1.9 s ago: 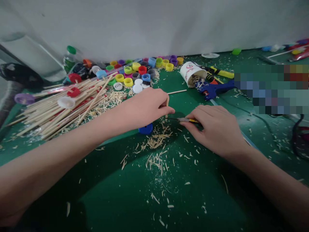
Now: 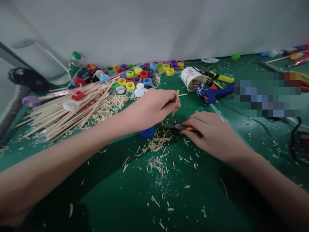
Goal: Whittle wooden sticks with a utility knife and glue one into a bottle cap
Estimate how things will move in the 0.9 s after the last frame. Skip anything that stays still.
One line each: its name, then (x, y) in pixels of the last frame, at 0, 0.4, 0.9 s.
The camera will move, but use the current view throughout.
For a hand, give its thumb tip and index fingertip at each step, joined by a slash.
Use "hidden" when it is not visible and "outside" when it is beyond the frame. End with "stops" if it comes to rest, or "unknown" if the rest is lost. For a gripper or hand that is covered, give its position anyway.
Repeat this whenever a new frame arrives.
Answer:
yellow and black utility knife: (187, 128) (226, 124) (200, 117)
short wooden stick: (176, 103) (192, 110) (190, 181)
left hand: (178, 104)/(174, 112) (193, 122)/(178, 125) (184, 190)/(176, 186)
right hand: (182, 131)/(184, 128) (189, 122)/(183, 118) (229, 95)/(213, 84)

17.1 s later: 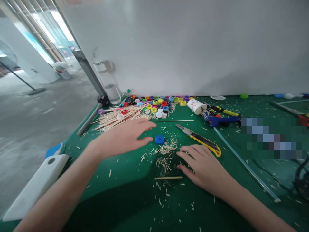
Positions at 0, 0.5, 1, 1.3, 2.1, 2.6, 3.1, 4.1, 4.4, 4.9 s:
yellow and black utility knife: (199, 139) (197, 136) (202, 131) (191, 141) (187, 131) (186, 134) (185, 132) stops
short wooden stick: (169, 178) (168, 157) (168, 136) (167, 123) (172, 124) stops
left hand: (154, 141)/(157, 128) (177, 182)/(176, 178) (173, 129)/(179, 126) (168, 119)/(170, 118) (174, 124)/(177, 122) (173, 123)/(175, 123) (172, 123)/(173, 122) (175, 122)/(170, 122) stops
right hand: (183, 163)/(180, 152) (200, 140)/(200, 136) (206, 140)/(205, 131) (197, 148)/(195, 142) (190, 138)/(187, 131) stops

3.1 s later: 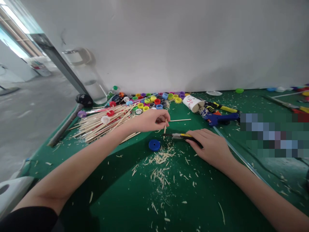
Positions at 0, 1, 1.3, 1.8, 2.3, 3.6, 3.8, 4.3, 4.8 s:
left hand: (167, 125)/(169, 124) (171, 124)/(165, 124) (169, 124)/(165, 124) (169, 122)/(164, 123) (169, 123)/(162, 123) (169, 120)/(165, 121) (170, 123)/(166, 124) (168, 121)/(167, 119) (169, 124)/(169, 120)
right hand: (189, 140)/(187, 135) (187, 141)/(185, 136) (188, 142)/(185, 136) (188, 142)/(185, 134) (189, 141)/(187, 133) (192, 140)/(193, 133) (192, 140)/(193, 137) (193, 141)/(193, 138) (191, 141)/(196, 139)

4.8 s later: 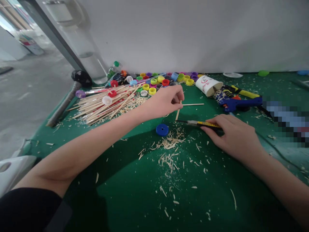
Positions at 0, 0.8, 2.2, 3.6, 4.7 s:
yellow and black utility knife: (202, 124) (202, 123) (198, 122) (192, 122) (207, 118)
short wooden stick: (178, 111) (178, 113) (185, 112) (131, 154) (178, 108)
left hand: (181, 106)/(181, 102) (183, 107)/(178, 104) (186, 109)/(193, 112) (128, 175)/(138, 179) (181, 103)/(181, 101)
right hand: (204, 127)/(209, 125) (202, 125)/(207, 126) (194, 124)/(199, 123) (195, 125)/(199, 123) (207, 122)/(210, 119)

